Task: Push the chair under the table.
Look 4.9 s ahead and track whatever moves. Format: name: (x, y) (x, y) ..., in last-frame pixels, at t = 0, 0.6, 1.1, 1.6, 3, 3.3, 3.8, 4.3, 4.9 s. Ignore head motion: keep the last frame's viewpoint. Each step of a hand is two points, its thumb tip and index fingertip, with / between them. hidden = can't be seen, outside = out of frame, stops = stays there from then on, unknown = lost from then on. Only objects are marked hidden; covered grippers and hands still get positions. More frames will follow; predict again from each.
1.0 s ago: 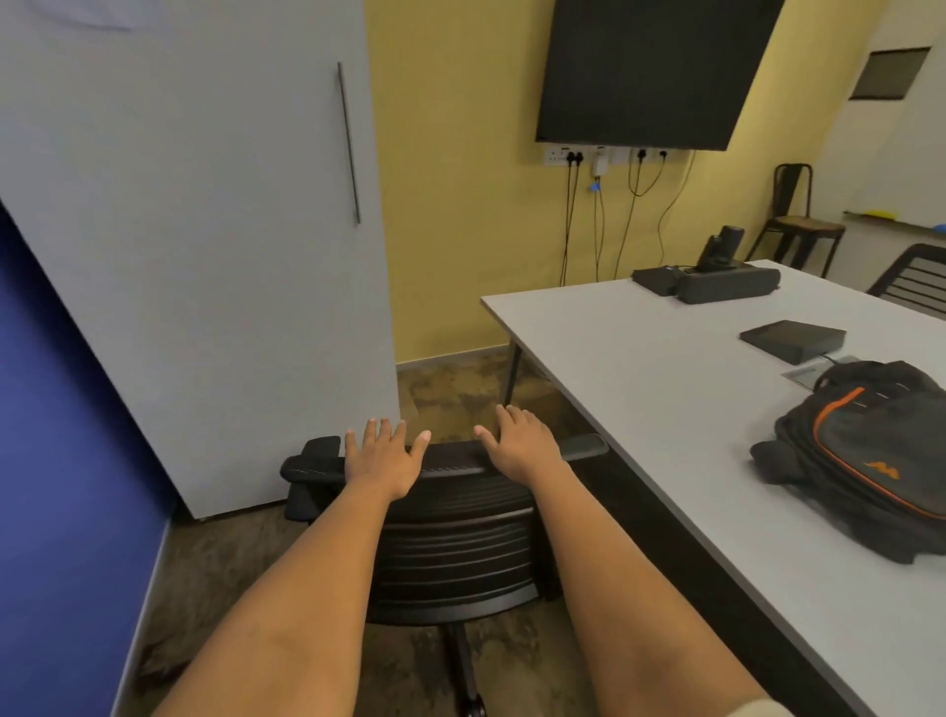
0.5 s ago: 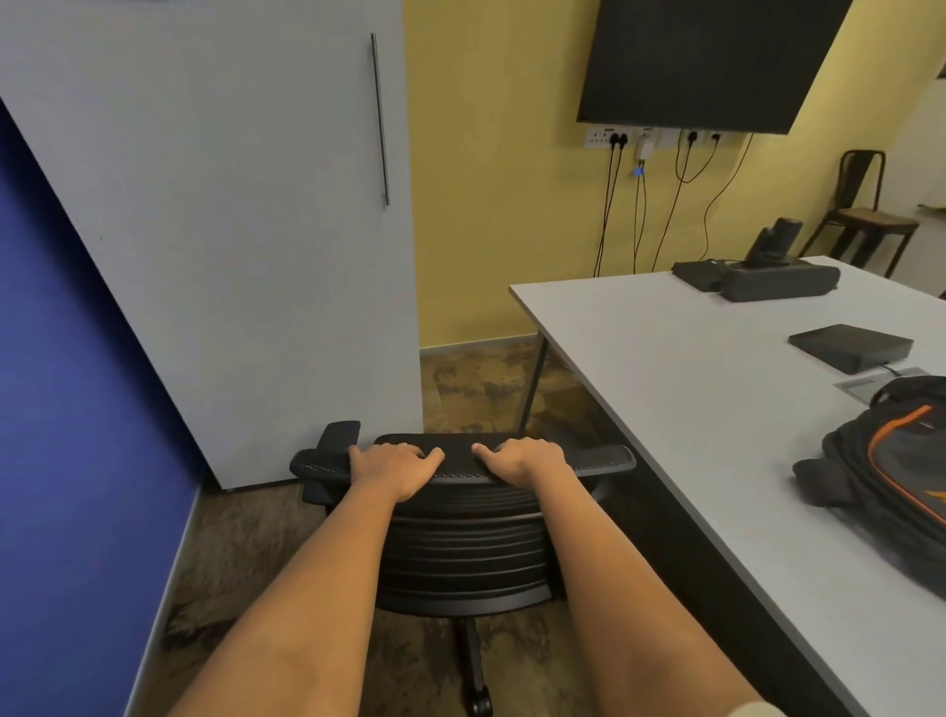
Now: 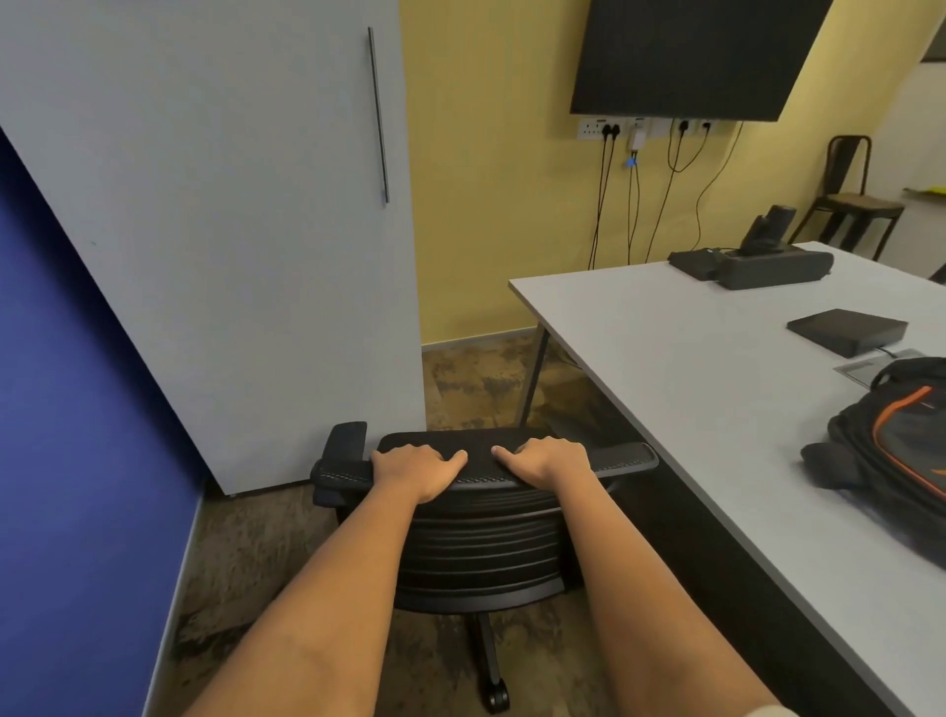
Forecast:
black wheeled office chair with slatted back: (480, 532) (465, 571) (484, 655) outside outside outside outside outside outside
left hand: (464, 448)/(440, 468) (455, 482)/(427, 498) (468, 547)/(439, 558) (463, 626)/(433, 624) (457, 664)/(413, 708) (480, 658)/(437, 694) (556, 666)/(523, 675) (650, 695)/outside (699, 662)/(650, 680)
right hand: (491, 446)/(518, 462) (489, 480)/(510, 493) (506, 541)/(529, 546) (553, 610)/(570, 611) (580, 679)/outside (603, 683)/outside outside outside outside

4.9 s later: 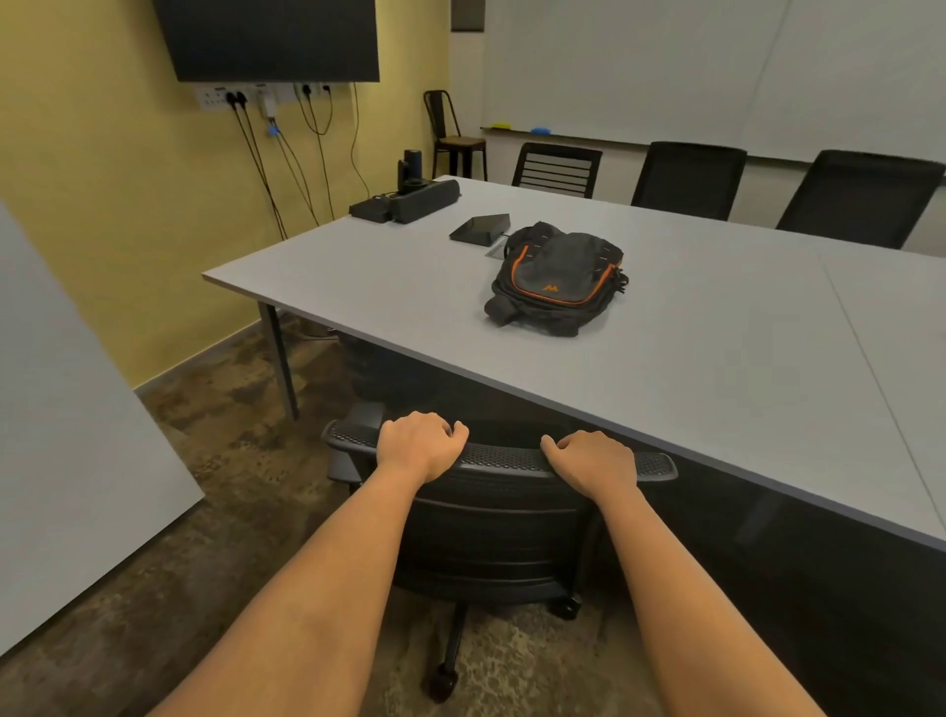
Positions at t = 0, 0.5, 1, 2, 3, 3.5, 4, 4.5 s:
black wheeled office chair with slatted back: (494, 525) (508, 493) (521, 471) (519, 425) (539, 419) (538, 426) (535, 434) (535, 434)
left hand: (460, 416)/(445, 451) (478, 389)/(457, 420) (496, 372)/(474, 397) (506, 338)/(486, 351) (528, 335)/(511, 353) (520, 342)/(508, 362) (518, 356)/(518, 339) (517, 364)/(514, 341)
right hand: (545, 435)/(564, 471) (558, 411)/(572, 444) (573, 397)/(584, 430) (582, 366)/(589, 395) (602, 361)/(608, 390) (600, 367)/(605, 398) (597, 378)/(610, 369) (612, 385)/(624, 372)

